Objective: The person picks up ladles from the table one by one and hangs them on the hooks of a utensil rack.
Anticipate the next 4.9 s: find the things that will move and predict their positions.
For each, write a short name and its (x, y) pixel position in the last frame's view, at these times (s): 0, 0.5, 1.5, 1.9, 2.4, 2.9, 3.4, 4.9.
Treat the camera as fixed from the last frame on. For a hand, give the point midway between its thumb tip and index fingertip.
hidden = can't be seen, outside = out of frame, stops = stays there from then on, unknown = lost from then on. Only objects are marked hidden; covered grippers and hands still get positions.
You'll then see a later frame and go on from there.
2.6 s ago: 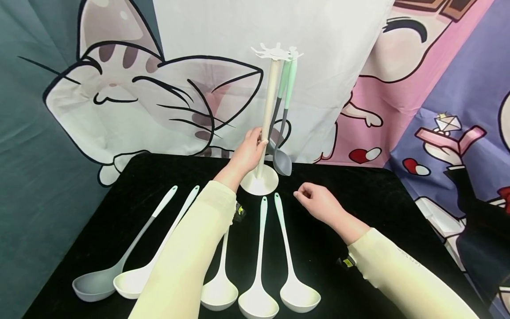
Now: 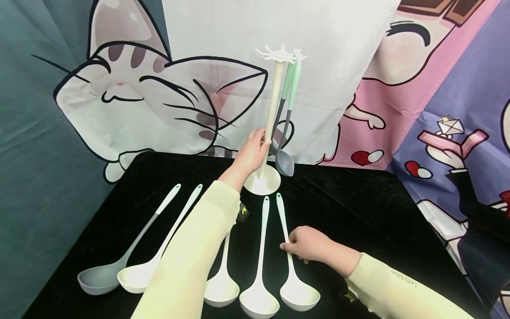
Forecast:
white ladle with mint handle: (291, 264) (291, 264) (293, 261) (293, 257) (293, 253) (294, 243) (297, 228) (302, 171)
right hand: (286, 254) (286, 253) (287, 248) (287, 246) (288, 242) (290, 234) (296, 222) (300, 174)

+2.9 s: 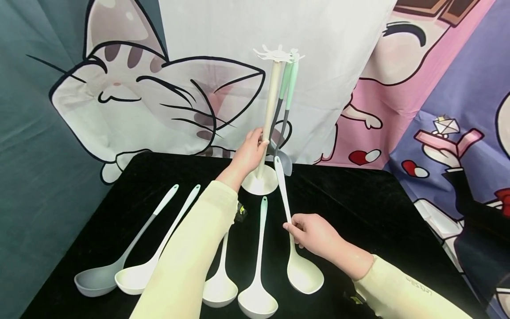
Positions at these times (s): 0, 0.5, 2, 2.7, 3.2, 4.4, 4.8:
white ladle with mint handle: (292, 243) (295, 228) (300, 171) (300, 152) (298, 149) (288, 145) (282, 141)
right hand: (288, 233) (294, 221) (297, 174) (298, 157) (296, 153) (286, 152) (278, 148)

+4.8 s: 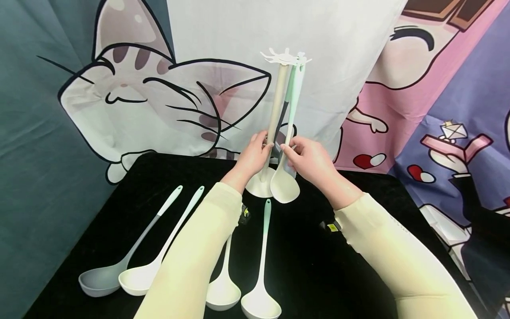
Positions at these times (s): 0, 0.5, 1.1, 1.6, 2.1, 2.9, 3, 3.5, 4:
right hand: (284, 151) (281, 148) (284, 164) (295, 192) (303, 207) (312, 213) (314, 213) (318, 212) (320, 212)

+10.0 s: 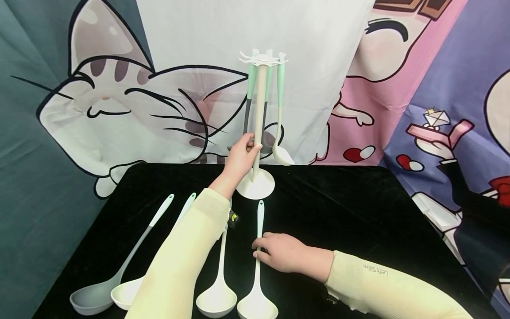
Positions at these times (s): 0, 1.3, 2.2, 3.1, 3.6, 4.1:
white ladle with mint handle: (257, 271) (266, 262) (278, 224) (294, 179) (298, 158) (297, 142)
right hand: (254, 255) (262, 243) (277, 211) (295, 163) (298, 142) (295, 127)

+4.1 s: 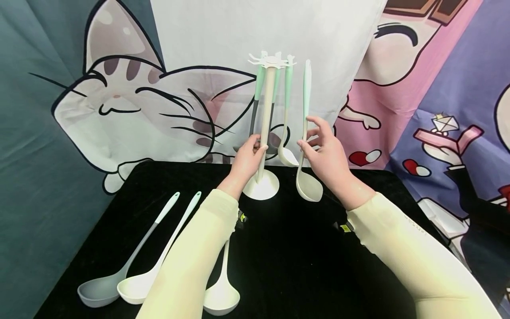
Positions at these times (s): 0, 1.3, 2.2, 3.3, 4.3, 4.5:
white ladle with mint handle: (304, 144) (301, 138) (285, 135) (281, 134) (277, 135) (277, 135)
left hand: (265, 141) (265, 141) (265, 140) (265, 140) (263, 142) (260, 156)
right hand: (302, 129) (297, 127) (281, 137) (283, 154) (295, 207) (296, 210)

